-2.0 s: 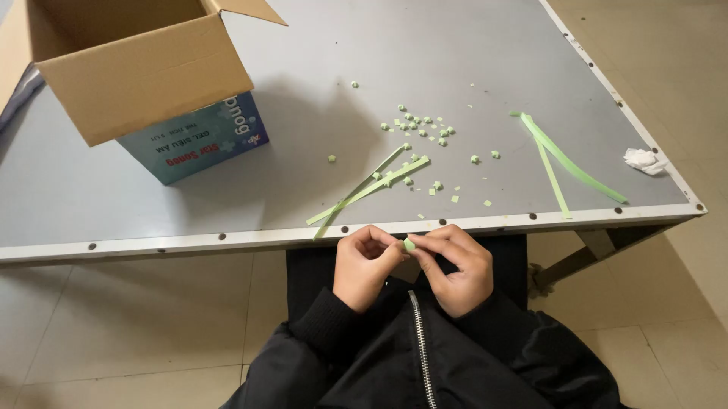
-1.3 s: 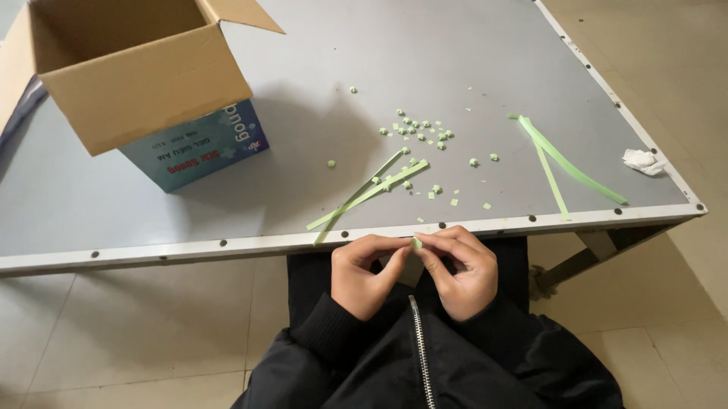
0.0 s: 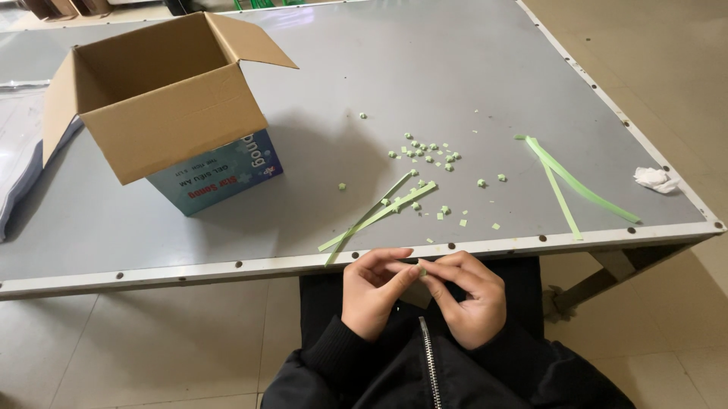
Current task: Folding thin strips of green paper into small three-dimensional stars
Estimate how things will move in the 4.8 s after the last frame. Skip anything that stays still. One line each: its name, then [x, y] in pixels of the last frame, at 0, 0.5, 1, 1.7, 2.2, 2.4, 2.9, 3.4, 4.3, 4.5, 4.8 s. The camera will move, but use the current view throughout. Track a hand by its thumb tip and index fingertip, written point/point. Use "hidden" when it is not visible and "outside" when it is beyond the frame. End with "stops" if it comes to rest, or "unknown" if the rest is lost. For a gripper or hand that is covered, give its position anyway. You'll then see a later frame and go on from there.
small green paper star: [421, 269] [422, 271] [425, 271] [423, 272] [425, 273] [425, 273] [428, 284] [433, 284] [432, 284] [435, 289] [437, 287]
left hand: [418, 268]/[410, 253] [415, 271]/[413, 254] [409, 269]/[412, 257] [407, 269]/[411, 273] [406, 270]/[412, 274] [407, 270]/[412, 276] [411, 277]/[413, 283] [420, 280]/[421, 286] [421, 281]/[417, 288] [419, 284]/[421, 286] [428, 287]/[427, 286]
right hand: [421, 271]/[418, 263] [421, 276]/[421, 263] [424, 277]/[425, 263] [421, 278]/[422, 264] [421, 279]/[422, 265] [421, 279]/[420, 265] [427, 292]/[419, 272] [428, 296]/[431, 280] [424, 296]/[427, 281] [433, 301]/[424, 276] [432, 298]/[433, 282]

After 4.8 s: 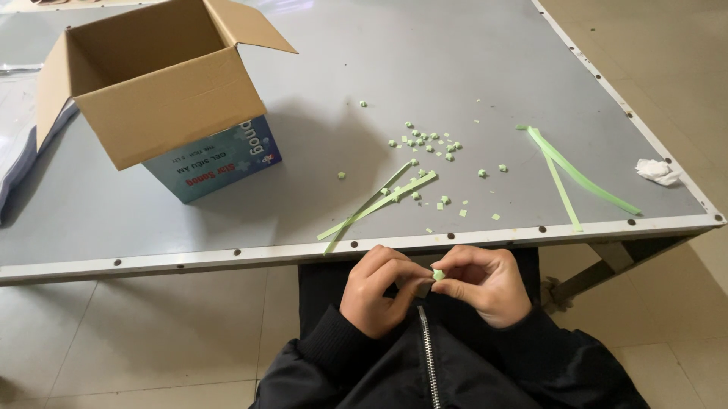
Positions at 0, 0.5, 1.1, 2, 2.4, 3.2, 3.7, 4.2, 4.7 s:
small green paper star: [438, 275] [438, 276] [435, 276] [441, 281] [442, 282] [438, 273] [437, 260] [524, 149] [524, 149]
light green paper strip: [378, 206] [378, 206] [378, 206] [378, 206] [378, 206] [378, 206] [378, 206] [401, 218] [466, 113]
left hand: [429, 275]/[428, 275] [428, 275]/[427, 278] [427, 272]/[423, 278] [431, 279]/[432, 281] [431, 279]/[432, 282] [430, 276]/[430, 277] [435, 260]/[432, 265] [388, 243]/[379, 241] [435, 172]/[427, 161]
right hand: [433, 286]/[434, 270] [433, 290]/[433, 273] [428, 288]/[430, 270] [439, 291]/[437, 277] [439, 293]/[439, 277] [431, 286]/[434, 270] [434, 264]/[432, 262] [474, 235]/[484, 207] [469, 189]/[464, 172]

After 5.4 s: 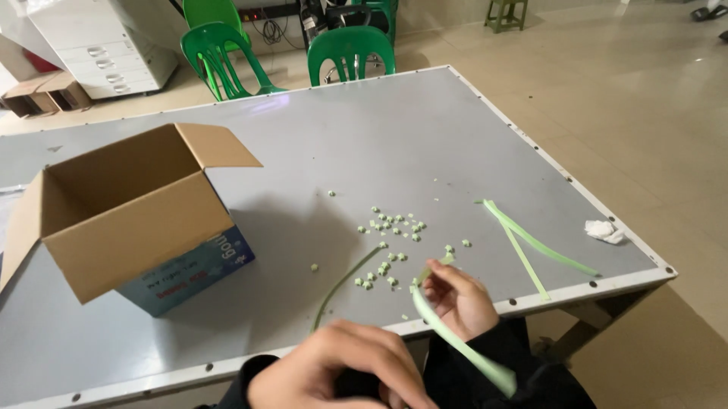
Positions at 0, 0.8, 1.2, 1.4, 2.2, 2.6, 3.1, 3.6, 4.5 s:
light green paper strip: [438, 324] [367, 336] [375, 341] [374, 337] [387, 361] [392, 361] [380, 377] [381, 365] [381, 359]
left hand: outside/[426, 408] [382, 329]/[384, 320] [388, 331]/[394, 327] [378, 327]/[387, 332] [385, 344]/[385, 365] [384, 346]/[384, 364] [386, 349]/[385, 361] [388, 334]/[387, 338] [380, 331]/[378, 333]
right hand: [435, 266]/[432, 272] [400, 334]/[386, 316] [423, 315]/[414, 313] [425, 314]/[420, 314] [398, 346]/[392, 347] [407, 333]/[412, 338] [402, 345]/[403, 348] [400, 338]/[400, 342] [401, 340]/[402, 339]

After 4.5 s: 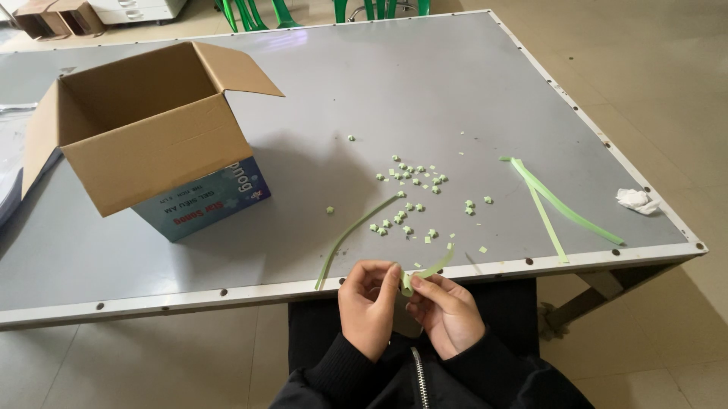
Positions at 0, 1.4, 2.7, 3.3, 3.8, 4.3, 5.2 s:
light green paper strip: [415, 276] [430, 273] [429, 272] [432, 263] [432, 261] [389, 260] [393, 257]
left hand: [397, 268]/[395, 270] [401, 282]/[400, 293] [407, 288]/[406, 296] [416, 298]/[411, 309] [417, 299]/[413, 310] [397, 278]/[399, 286] [406, 292]/[403, 275]

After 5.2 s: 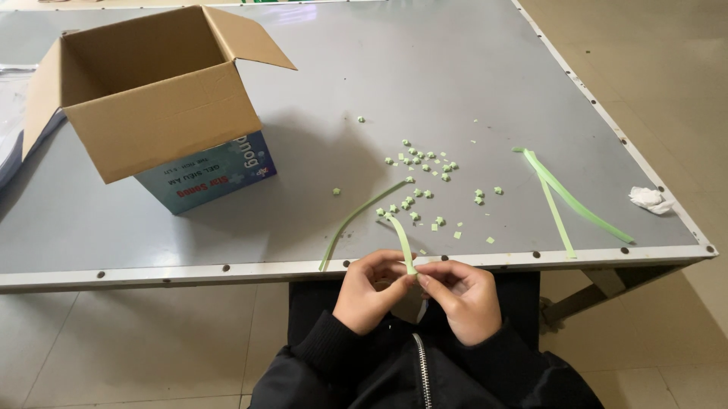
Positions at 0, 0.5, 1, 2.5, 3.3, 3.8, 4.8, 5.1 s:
light green paper strip: [404, 242] [405, 245] [400, 246] [394, 250] [405, 247] [420, 246] [413, 266] [422, 263]
left hand: [415, 278]/[413, 261] [402, 269]/[414, 262] [403, 265]/[408, 278] [397, 258]/[405, 271] [407, 274]/[407, 281] [420, 278]/[417, 286] [424, 300]/[424, 305] [429, 296]/[428, 298]
right hand: [419, 277]/[417, 269] [416, 281]/[413, 270] [412, 290]/[406, 282] [410, 286]/[407, 280] [419, 284]/[415, 270] [421, 288]/[423, 272] [426, 298]/[432, 294] [460, 264]/[409, 273]

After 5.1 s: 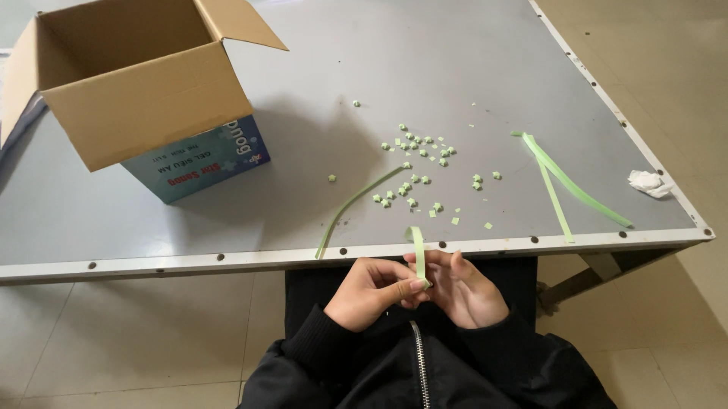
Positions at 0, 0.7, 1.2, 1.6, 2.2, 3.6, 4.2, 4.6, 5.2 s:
light green paper strip: [419, 250] [461, 330] [457, 319] [460, 321] [460, 328] [416, 269] [412, 261] stops
left hand: [426, 284]/[426, 286] [414, 265]/[413, 260] [414, 261]/[415, 256] [415, 262]/[417, 257] [412, 258]/[417, 248] [412, 264]/[419, 263] [404, 252]/[411, 252] [410, 259]/[415, 257] [415, 263]/[417, 250]
right hand: [458, 251]/[406, 261] [416, 266]/[419, 280] [421, 266]/[418, 270] [423, 264]/[425, 271] [422, 263]/[420, 264] [420, 266]/[422, 271] [422, 261]/[419, 263] [421, 262]/[417, 263] [426, 258]/[421, 263]

